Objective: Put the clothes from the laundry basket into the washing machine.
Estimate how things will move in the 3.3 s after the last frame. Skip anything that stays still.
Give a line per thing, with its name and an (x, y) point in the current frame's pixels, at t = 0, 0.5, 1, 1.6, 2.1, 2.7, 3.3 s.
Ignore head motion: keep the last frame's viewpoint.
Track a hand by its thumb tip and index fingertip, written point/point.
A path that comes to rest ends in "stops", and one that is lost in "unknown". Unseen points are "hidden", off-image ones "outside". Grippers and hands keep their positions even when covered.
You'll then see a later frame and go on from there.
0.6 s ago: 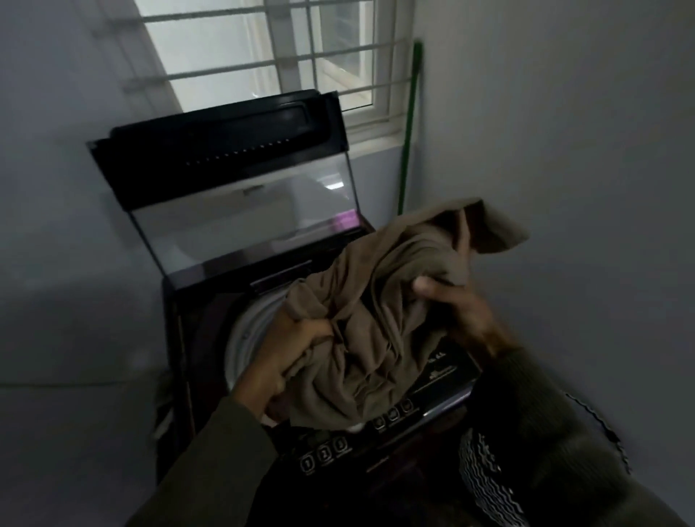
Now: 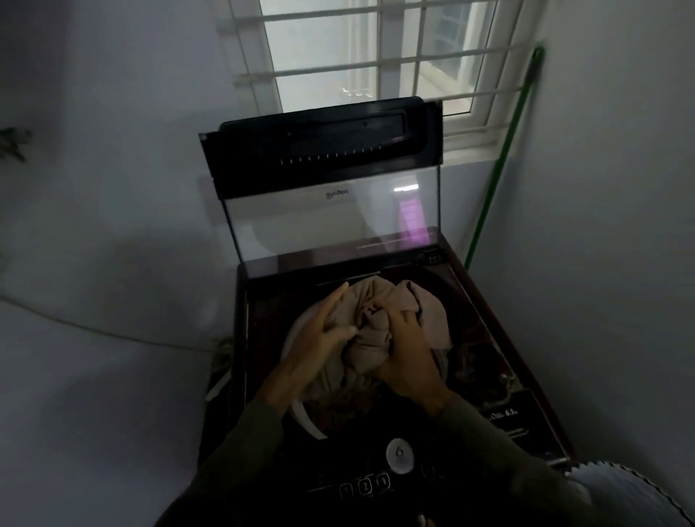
brown cloth: (375, 329) (386, 298) (400, 300) (376, 330) (356, 360) (377, 377) (377, 377)
left hand: (367, 332)/(348, 287) (389, 340)/(349, 284) (398, 346)/(355, 278) (381, 367)/(357, 327) (347, 395)/(346, 353) (385, 370)/(386, 336) (534, 408)/(531, 368)
right hand: (351, 345)/(365, 306) (392, 358)/(381, 295) (395, 323)/(385, 301) (377, 369)/(381, 320) (374, 382)/(377, 358) (405, 364)/(417, 335) (543, 395)/(576, 374)

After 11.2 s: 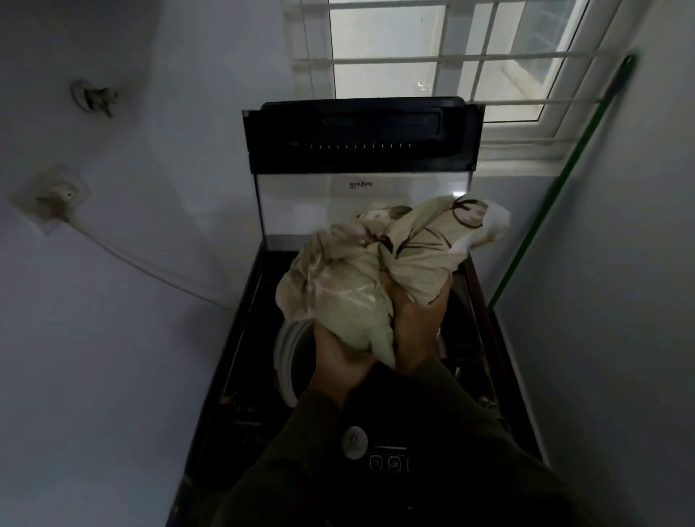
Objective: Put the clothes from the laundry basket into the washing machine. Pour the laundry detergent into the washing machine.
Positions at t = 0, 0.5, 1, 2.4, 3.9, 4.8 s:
cream printed sheet: hidden hidden (341, 335) (359, 366) (355, 361) (355, 361)

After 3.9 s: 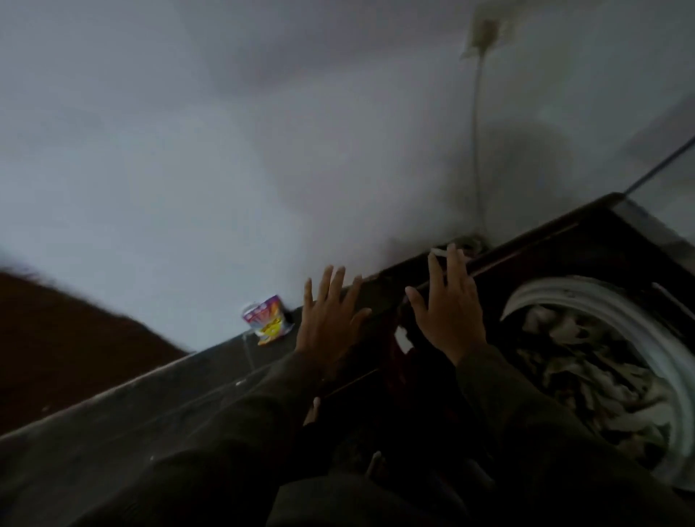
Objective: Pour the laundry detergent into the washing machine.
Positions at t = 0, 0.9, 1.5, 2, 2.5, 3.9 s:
colorful Ghadi detergent bag: (267, 319) (267, 319) (267, 315) (285, 341) (333, 380) outside
left hand: (366, 306)/(354, 280) (255, 337)/(245, 323) (253, 320)/(249, 313) (292, 398)/(286, 394) (312, 381)/(313, 382) outside
right hand: (411, 287)/(434, 259) (285, 342)/(290, 315) (290, 352)/(292, 331) (307, 358)/(312, 335) (336, 391)/(353, 363) outside

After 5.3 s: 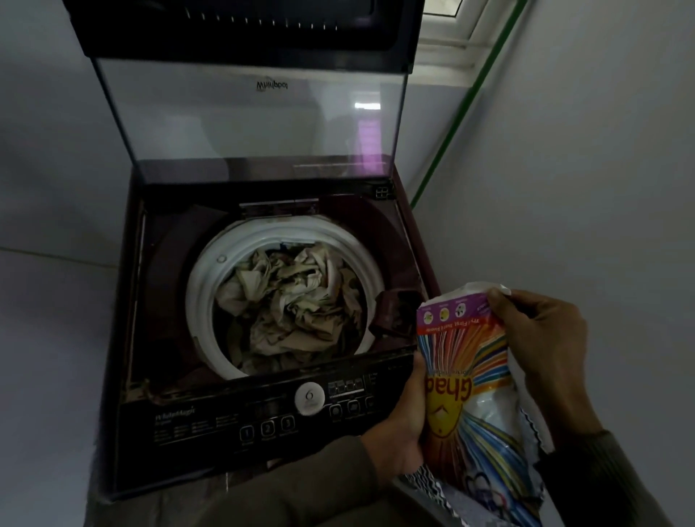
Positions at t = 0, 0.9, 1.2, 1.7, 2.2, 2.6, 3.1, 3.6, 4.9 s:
colorful Ghadi detergent bag: (472, 397) (464, 395) (462, 391) (464, 385) (466, 385) (466, 386) (466, 395) (477, 381) (352, 331)
left hand: (418, 350)/(461, 378) (406, 358)/(449, 387) (409, 353)/(454, 384) (407, 358)/(451, 383) (409, 359)/(451, 383) (410, 357)/(449, 376) (413, 357)/(447, 376) (405, 329)/(426, 328) (236, 297)/(249, 289)
right hand: (492, 288)/(489, 285) (476, 286)/(479, 284) (471, 283)/(475, 281) (470, 277)/(474, 277) (474, 278)/(477, 278) (482, 280)/(484, 282) (517, 308)/(520, 306) (567, 329)/(570, 319) (410, 245)/(394, 242)

